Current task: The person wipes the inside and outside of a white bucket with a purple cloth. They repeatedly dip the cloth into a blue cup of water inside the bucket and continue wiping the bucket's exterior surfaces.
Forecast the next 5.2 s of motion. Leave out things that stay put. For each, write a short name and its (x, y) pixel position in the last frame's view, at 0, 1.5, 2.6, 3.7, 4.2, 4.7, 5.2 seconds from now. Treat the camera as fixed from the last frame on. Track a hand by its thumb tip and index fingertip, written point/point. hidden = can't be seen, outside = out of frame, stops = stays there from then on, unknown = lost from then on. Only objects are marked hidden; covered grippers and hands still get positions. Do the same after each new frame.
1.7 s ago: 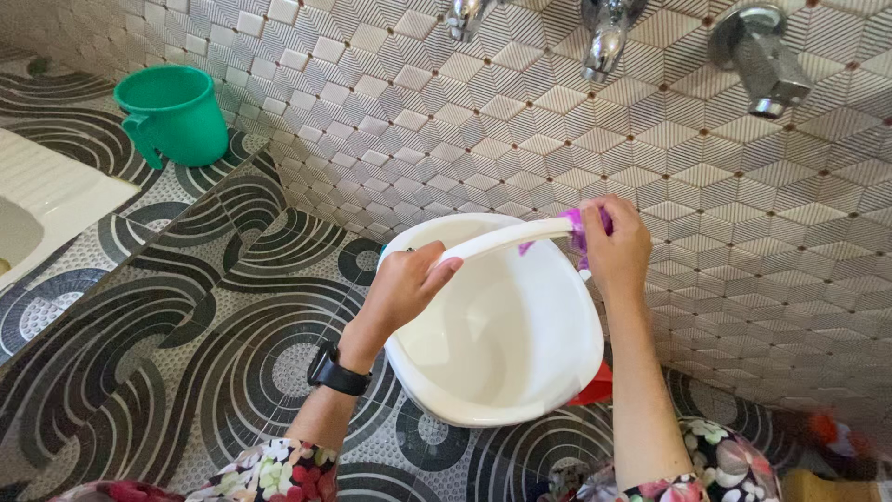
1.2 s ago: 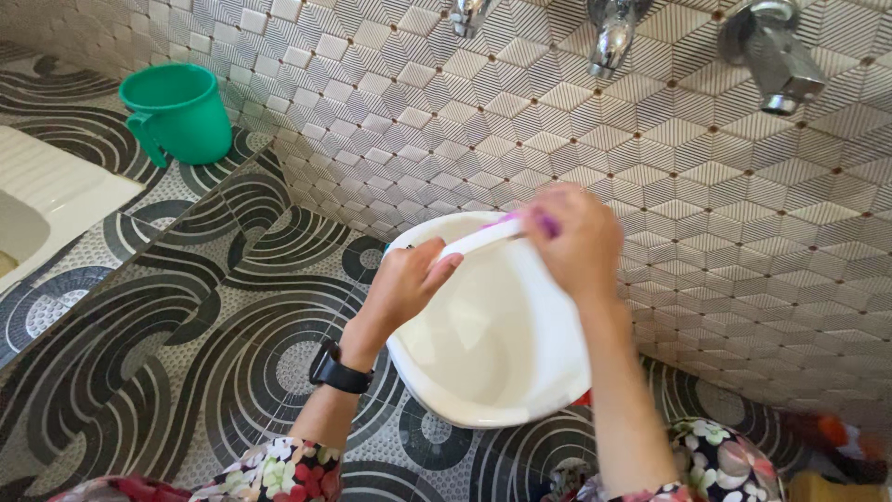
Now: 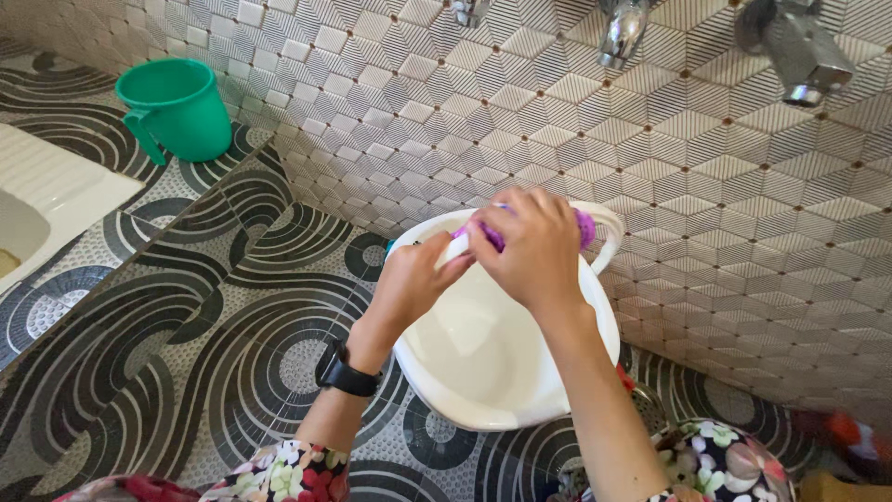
purple cloth: (532, 229) (522, 237) (580, 220) (596, 233) (495, 238) (583, 216) (553, 204)
right hand: (488, 224)/(496, 223) (488, 228)/(499, 221) (579, 190)/(576, 192) (620, 200)/(603, 200) (472, 232)/(479, 227) (605, 198)/(596, 196) (559, 192)/(560, 186)

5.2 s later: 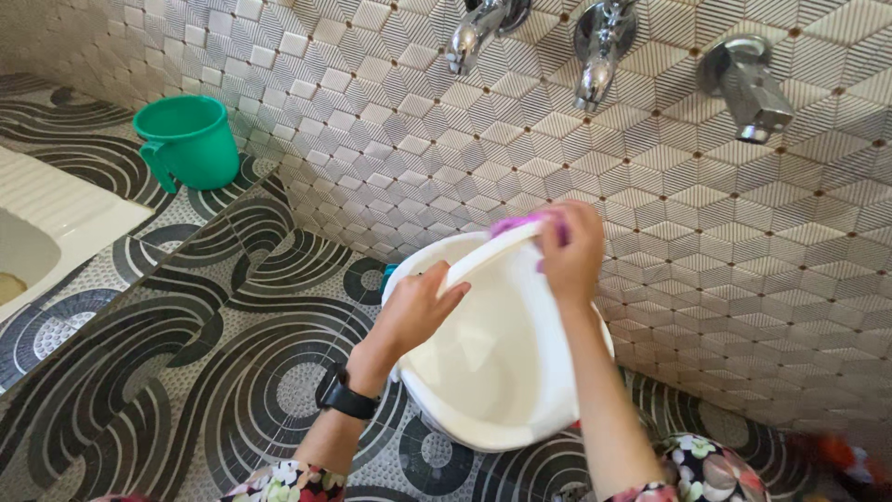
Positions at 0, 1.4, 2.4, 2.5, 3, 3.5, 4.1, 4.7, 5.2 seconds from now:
purple cloth: (544, 229) (508, 248) (581, 264) (581, 263) (509, 276) (509, 304) (514, 288) (512, 312) (479, 379)
left hand: (466, 288)/(447, 283) (465, 308)/(464, 279) (478, 328)/(480, 296) (477, 327)/(480, 295) (459, 302)/(454, 275) (464, 304)/(458, 277) (453, 293)/(449, 272) (454, 290)/(450, 268) (448, 286)/(447, 265)
right hand: (548, 218)/(549, 212) (516, 254)/(516, 241) (606, 236)/(592, 230) (609, 241)/(598, 233) (526, 247)/(531, 220) (539, 254)/(536, 228) (538, 253)/(539, 242) (537, 249)/(556, 231) (544, 245)/(551, 254)

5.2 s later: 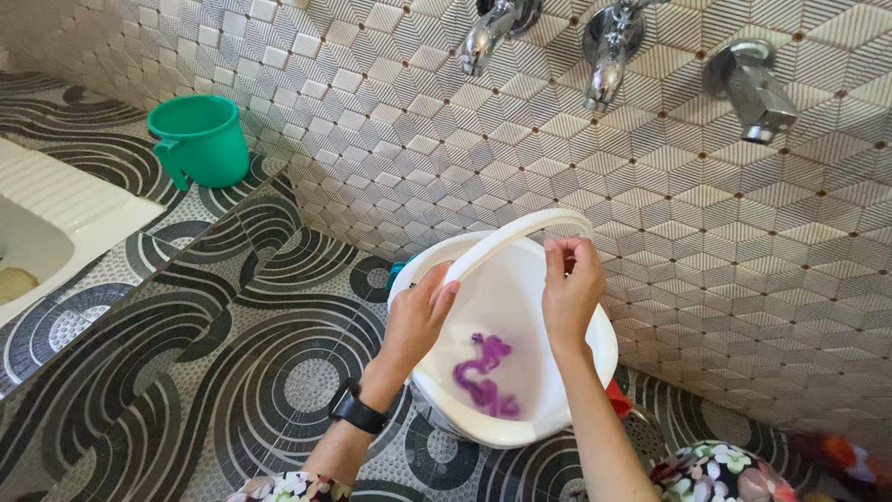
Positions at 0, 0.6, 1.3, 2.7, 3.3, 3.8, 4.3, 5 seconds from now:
white bucket with purple floral print: (502, 340) (504, 336) (504, 316) (460, 367) (456, 386) (464, 391) (482, 363) (473, 391)
purple cloth: (485, 375) (488, 391) (485, 428) (607, 284) (468, 342) (422, 382) (495, 320) (465, 340)
left hand: (454, 284)/(453, 263) (438, 300)/(424, 271) (402, 315)/(394, 276) (425, 347)/(412, 333) (424, 331)/(404, 327) (401, 327)/(396, 324) (411, 341)/(403, 327) (436, 325)/(432, 313)
right hand: (549, 243)/(555, 252) (491, 371)/(490, 343) (473, 424)/(479, 419) (632, 271)/(615, 267) (465, 364)/(463, 330) (409, 400)/(411, 370) (494, 326)/(501, 308) (455, 347)/(464, 322)

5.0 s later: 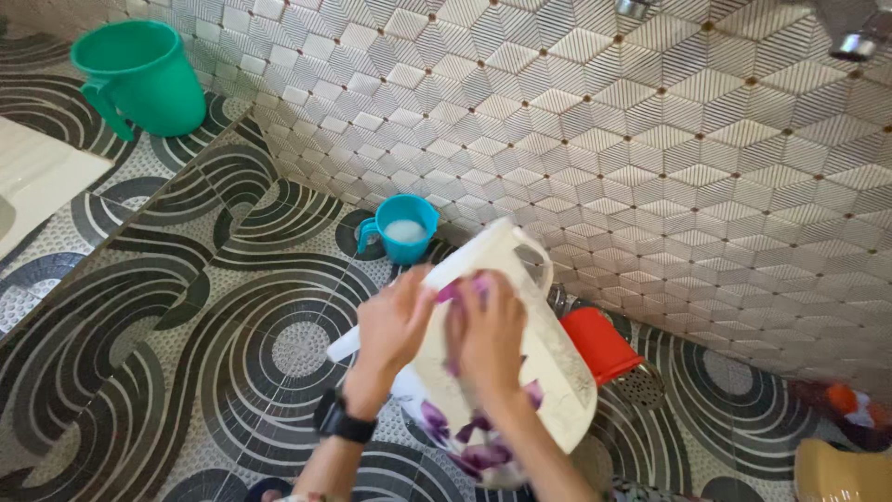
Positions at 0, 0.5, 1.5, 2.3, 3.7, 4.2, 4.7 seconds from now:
white bucket with purple floral print: (477, 357) (475, 355) (477, 331) (466, 352) (476, 348) (471, 354) (481, 364)
purple cloth: (466, 301) (463, 304) (514, 314) (509, 297) (509, 328) (506, 332) (471, 285)
left hand: (432, 286)/(425, 272) (441, 279)/(416, 279) (412, 308)/(376, 255) (431, 274)/(412, 262) (421, 275)/(412, 287) (418, 290)/(408, 302) (425, 297)/(416, 307)
right hand: (454, 310)/(463, 281) (447, 310)/(456, 287) (510, 310)/(522, 291) (497, 250)/(493, 256) (505, 332)/(515, 309) (505, 283)/(509, 273) (461, 254)/(469, 250)

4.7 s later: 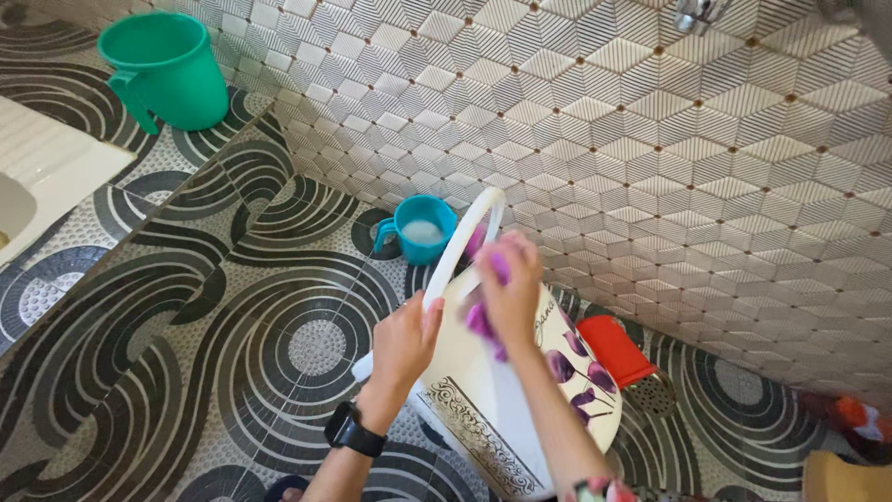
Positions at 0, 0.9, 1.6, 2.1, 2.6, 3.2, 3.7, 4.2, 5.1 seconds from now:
white bucket with purple floral print: (495, 371) (503, 370) (500, 365) (506, 364) (505, 363) (491, 364) (487, 367) (492, 351) (510, 354)
purple cloth: (486, 290) (470, 295) (469, 321) (480, 306) (499, 289) (501, 300) (488, 306) (508, 309) (482, 299)
left hand: (439, 302)/(429, 311) (443, 296)/(436, 307) (441, 296)/(433, 305) (441, 298)/(435, 306) (435, 300)/(427, 306) (386, 303)/(387, 313) (344, 315)/(311, 290) (440, 294)/(413, 298) (412, 310)/(413, 311)
right hand: (478, 258)/(485, 254) (468, 280)/(479, 275) (473, 314)/(493, 291) (456, 354)/(489, 305) (471, 315)/(507, 282) (489, 326)/(509, 306) (469, 323)/(488, 313) (502, 324)/(513, 295) (469, 312)/(489, 290)

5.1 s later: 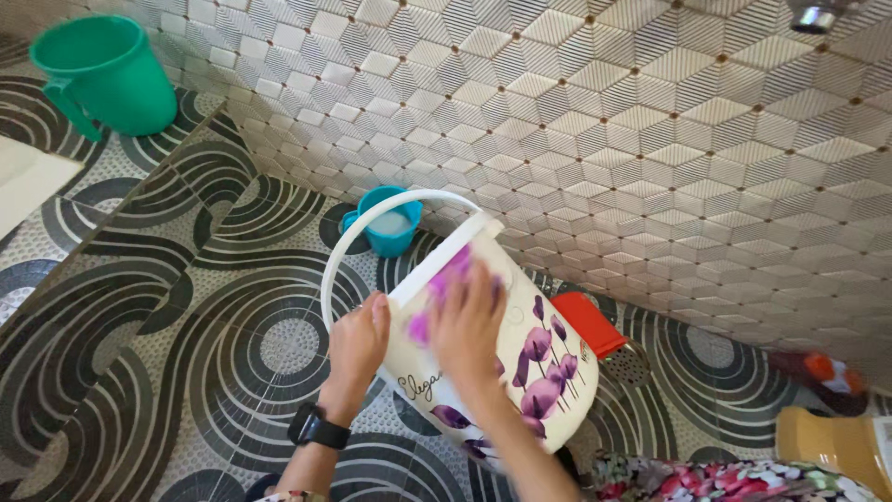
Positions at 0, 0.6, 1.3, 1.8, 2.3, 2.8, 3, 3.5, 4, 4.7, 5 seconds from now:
white bucket with purple floral print: (481, 340) (442, 346) (429, 350) (440, 342) (448, 334) (451, 339) (459, 330) stops
purple cloth: (447, 287) (449, 300) (451, 255) (508, 321) (507, 315) (435, 345) (472, 323) (500, 311) (495, 307) (450, 344) (523, 311)
left hand: (380, 303)/(383, 303) (423, 251)/(403, 227) (417, 250)/(406, 230) (434, 251)/(442, 215) (437, 245)/(419, 221) (445, 247)/(421, 242) (442, 249)/(419, 244) (450, 254)/(423, 243) (448, 250)/(424, 236) (446, 246)/(424, 237) (447, 245)/(426, 227)
right hand: (436, 300)/(453, 278) (437, 335)/(449, 303) (466, 230)/(473, 224) (508, 314)/(520, 294) (500, 303)/(515, 299) (431, 337)/(435, 321) (457, 330)/(465, 324) (487, 306)/(496, 277) (490, 291)/(497, 289) (425, 359)/(428, 351) (519, 288)/(528, 290)

